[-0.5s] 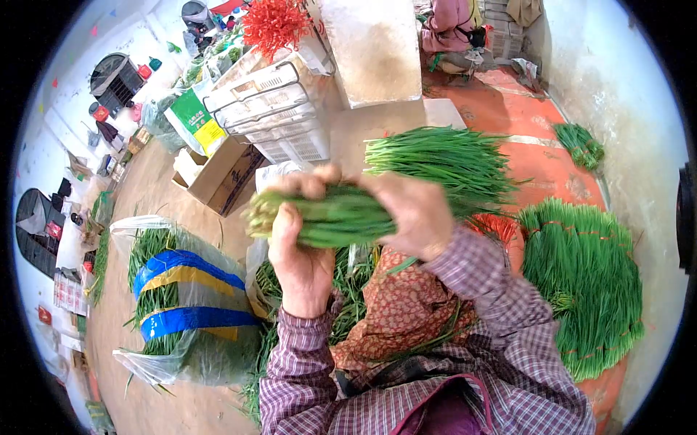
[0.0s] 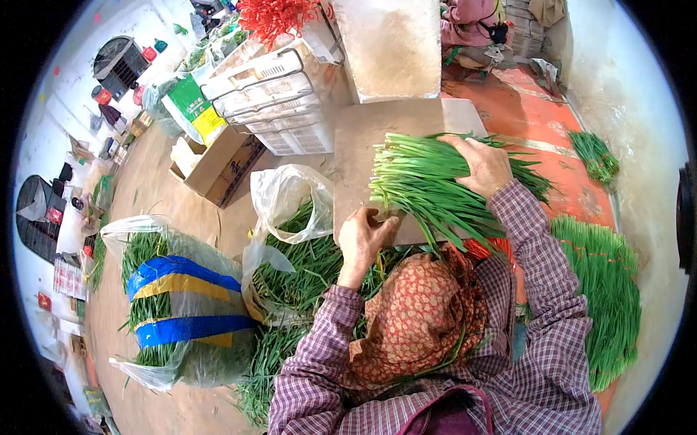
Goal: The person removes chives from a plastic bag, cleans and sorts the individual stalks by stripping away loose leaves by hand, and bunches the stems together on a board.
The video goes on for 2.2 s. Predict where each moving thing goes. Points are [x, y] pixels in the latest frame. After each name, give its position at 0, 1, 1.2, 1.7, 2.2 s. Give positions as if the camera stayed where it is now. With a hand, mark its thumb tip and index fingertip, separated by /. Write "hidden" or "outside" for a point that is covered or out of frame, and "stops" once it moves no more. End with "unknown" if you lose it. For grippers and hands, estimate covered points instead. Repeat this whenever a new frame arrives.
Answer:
small chive leaf scrap: [383, 214] [377, 219] [356, 256] hidden hidden
left hand: [391, 219]/[374, 213] [381, 228]/[374, 229] [360, 264]/[352, 252] [397, 177]/[379, 172] [390, 172]/[380, 169]
right hand: [456, 178]/[445, 139] [430, 178]/[429, 142] [430, 178]/[430, 143] [429, 172]/[434, 140] [430, 173]/[435, 141]

